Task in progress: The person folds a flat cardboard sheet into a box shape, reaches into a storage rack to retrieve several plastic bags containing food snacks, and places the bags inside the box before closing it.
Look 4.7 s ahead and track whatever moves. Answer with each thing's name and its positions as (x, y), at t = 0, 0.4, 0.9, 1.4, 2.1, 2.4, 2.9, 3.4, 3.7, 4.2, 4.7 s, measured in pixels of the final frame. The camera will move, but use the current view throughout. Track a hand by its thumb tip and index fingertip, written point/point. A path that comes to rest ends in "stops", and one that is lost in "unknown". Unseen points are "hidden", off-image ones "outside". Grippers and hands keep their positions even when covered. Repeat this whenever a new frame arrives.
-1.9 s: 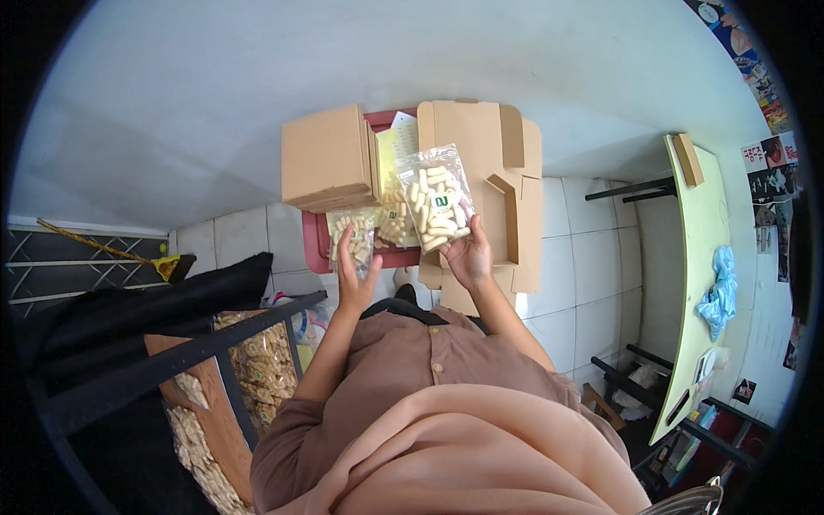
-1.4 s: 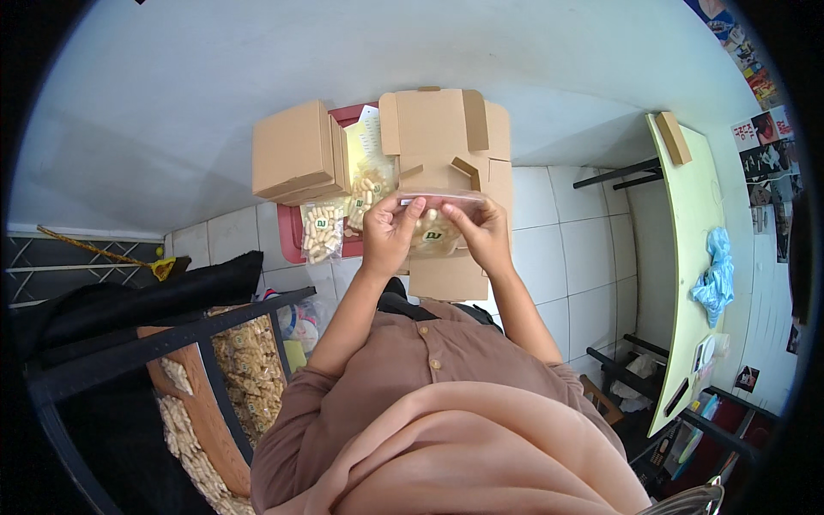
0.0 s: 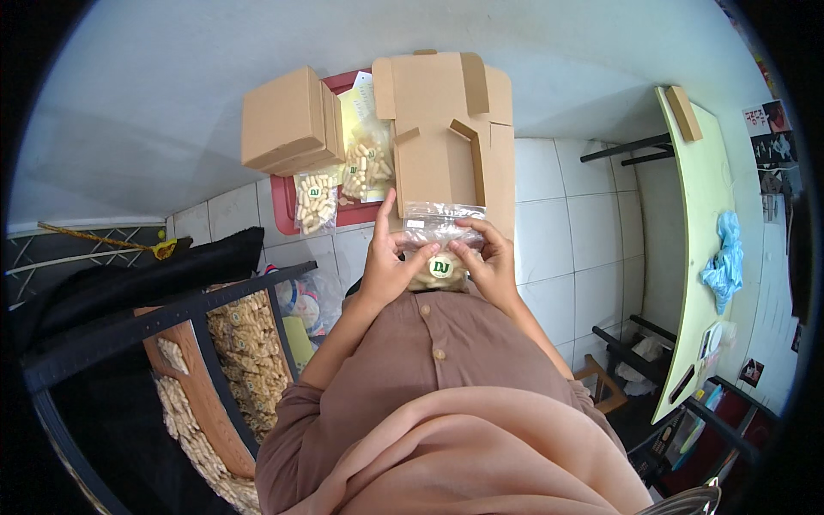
clear bag of snack sticks: (440, 257) (438, 274) (431, 252) (428, 196) (436, 194) (442, 199) (421, 193) stops
clear bag of snack sticks: (360, 171) (360, 171) (360, 171) (360, 171) (360, 171) (360, 171) (366, 165) (412, 190) (424, 201) (439, 212) (430, 251)
left hand: (430, 244)/(390, 192) (421, 272)/(420, 252) (422, 263)/(415, 243) (408, 222)/(395, 202) (423, 209)/(431, 174) (437, 212)/(436, 166) (355, 186)/(347, 179) (410, 227)/(377, 197) (406, 181)/(406, 175) (440, 188)/(421, 173) (401, 224)/(383, 190)
right hand: (452, 242)/(454, 230) (445, 288)/(446, 254) (442, 264)/(445, 242) (434, 202)/(449, 182) (438, 197)/(455, 178) (440, 183)/(457, 174) (442, 200)/(449, 180) (432, 168)/(416, 166) (443, 182)/(430, 175) (447, 188)/(451, 169) (460, 222)/(478, 182)

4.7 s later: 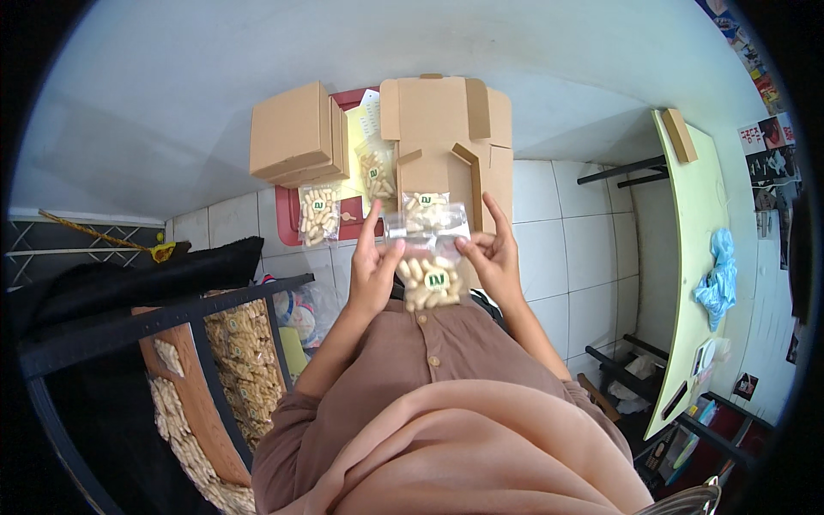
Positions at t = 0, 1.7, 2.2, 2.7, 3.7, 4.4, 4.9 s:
clear bag of snack sticks: (430, 267) (425, 184) stops
clear bag of snack sticks: (377, 175) (377, 175) (377, 175) (378, 173) (372, 218) (409, 224) (422, 232)
left hand: (403, 239)/(387, 206) (417, 232)/(394, 196) (394, 209)/(373, 194) (382, 179)/(359, 180) (372, 233)/(358, 208) (380, 178)/(384, 182) (396, 204)/(392, 188)
right hand: (460, 240)/(478, 202) (432, 181)/(446, 168) (427, 185)/(457, 168) (446, 202)/(466, 176) (394, 200)/(392, 199) (431, 185)/(428, 186) (441, 199)/(434, 197)

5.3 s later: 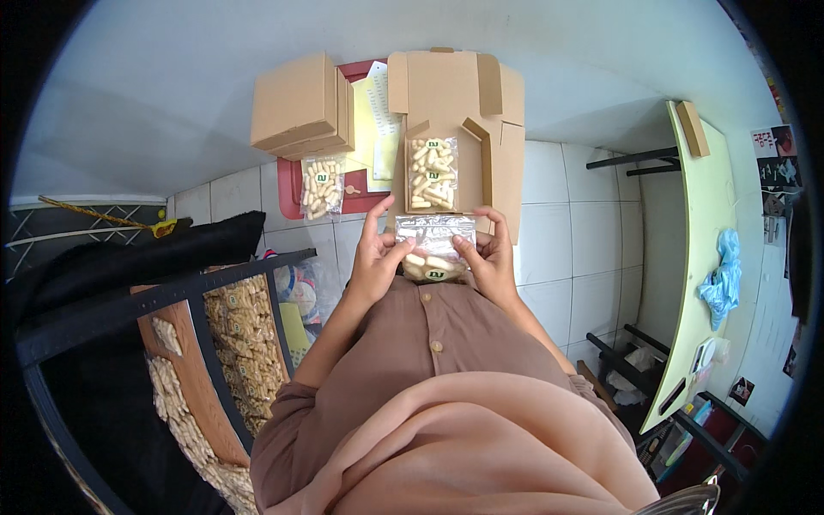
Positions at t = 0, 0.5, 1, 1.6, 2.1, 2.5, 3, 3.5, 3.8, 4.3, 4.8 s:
clear bag of snack sticks: (434, 254) (434, 264) (432, 265) (436, 258) (466, 174) (466, 189) stops
clear bag of snack sticks: (322, 187) (322, 187) (322, 187) (322, 187) (322, 187) (322, 187) (322, 187) (321, 187) (318, 186) (393, 213) (426, 230)
left hand: (411, 240)/(394, 200) (416, 256)/(412, 223) (414, 251)/(412, 225) (426, 263)/(418, 245) (444, 191)/(442, 154) (443, 199)/(444, 161) (459, 203)/(458, 166) (333, 198)/(298, 189) (331, 200)/(295, 185) (407, 249)/(348, 209) (423, 223)/(420, 217)
right hand: (455, 242)/(465, 211) (454, 271)/(452, 245) (443, 271)/(451, 230) (452, 265)/(455, 241) (480, 154)/(474, 146) (472, 172)/(468, 170) (470, 177)/(467, 171) (490, 197)/(487, 179) (486, 208)/(483, 191) (415, 189)/(407, 182) (438, 217)/(434, 210)

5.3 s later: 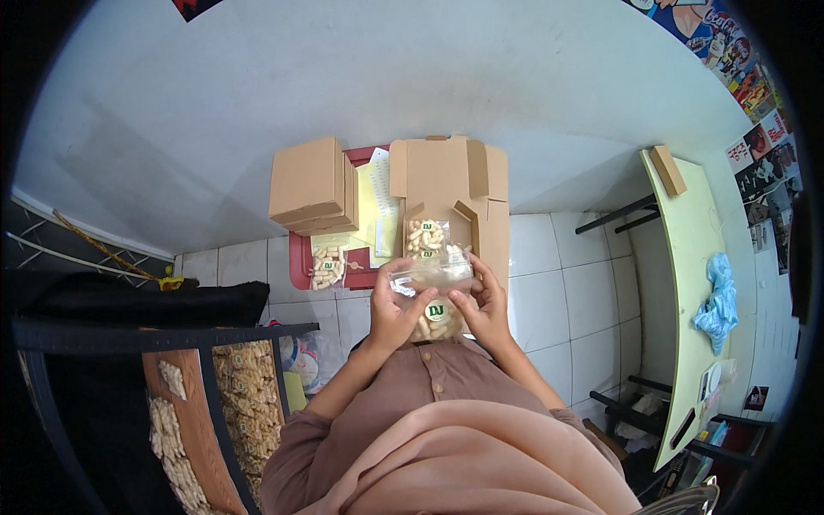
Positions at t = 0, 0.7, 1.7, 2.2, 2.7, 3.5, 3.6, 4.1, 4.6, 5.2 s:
brown cardboard mailer box: (439, 224) (439, 224) (439, 224) (439, 224) (439, 224) (438, 234) (438, 238) (436, 261) (437, 276) (437, 274)
clear bag of snack sticks: (435, 299) (436, 285) (427, 304) (443, 217) (449, 213) (450, 204) stops
left hand: (430, 288)/(413, 261) (419, 281)/(381, 239) (416, 325)/(412, 302) (448, 240)/(436, 229) (452, 251)/(437, 228) (438, 243)/(415, 222) (435, 240)/(416, 225) (415, 242)/(408, 237) (415, 249)/(407, 245) (398, 260)/(394, 248)
right hand: (450, 290)/(463, 255) (454, 286)/(459, 272) (443, 309)/(444, 307) (443, 213)/(436, 207) (452, 225)/(451, 221) (458, 227)/(464, 227) (461, 226)/(464, 229) (461, 243)/(463, 239) (463, 253)/(469, 250) (475, 255)/(474, 252)

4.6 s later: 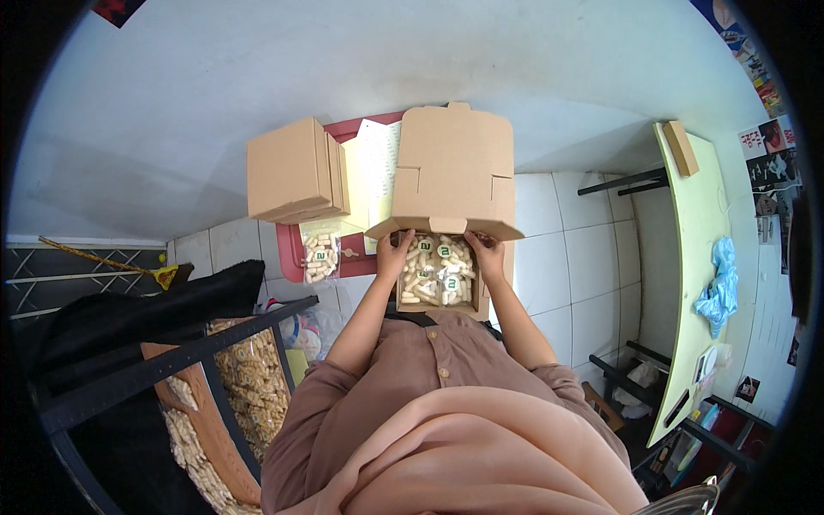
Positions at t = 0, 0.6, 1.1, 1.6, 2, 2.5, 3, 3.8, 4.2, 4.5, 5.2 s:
brown cardboard mailer box: (438, 260) (437, 260) (442, 268) (441, 269) (441, 245) (442, 205) stops
left hand: (412, 232)/(404, 226) (395, 246)/(390, 230) (418, 248)/(396, 221) (415, 301)/(406, 248) (422, 288)/(404, 234) (423, 243)/(405, 194) stops
right hand: (465, 235)/(471, 230) (478, 240)/(478, 234) (470, 258)/(479, 230) (465, 294)/(481, 246) (460, 285)/(484, 237) (460, 241)/(471, 202) (454, 246)/(466, 208) unknown

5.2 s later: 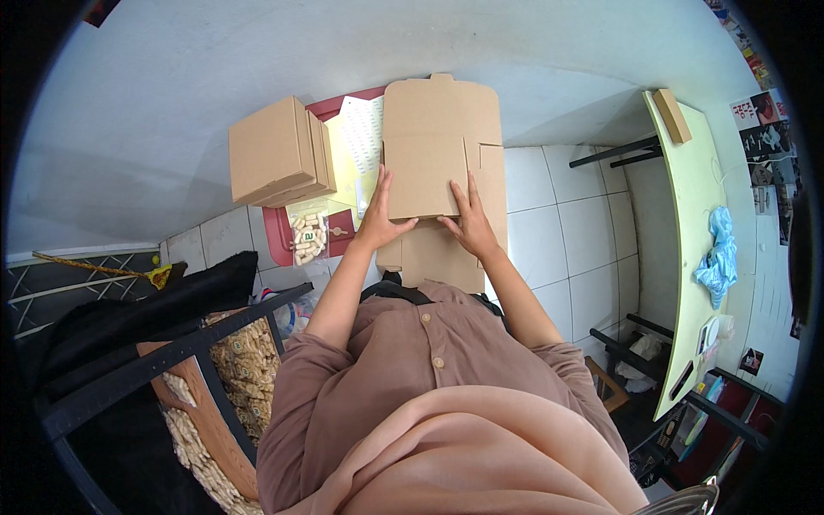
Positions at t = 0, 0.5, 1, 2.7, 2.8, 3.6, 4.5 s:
left hand: (414, 220)/(390, 169) (419, 217)/(388, 169) (419, 220)/(389, 171) (410, 218)/(390, 176) (410, 218)/(390, 176) (411, 213)/(385, 180) (403, 216)/(386, 196)
right hand: (441, 220)/(453, 179) (441, 219)/(453, 180) (440, 219)/(453, 179) (431, 219)/(423, 190) (431, 219)/(424, 190) (443, 208)/(459, 176) (456, 214)/(473, 198)

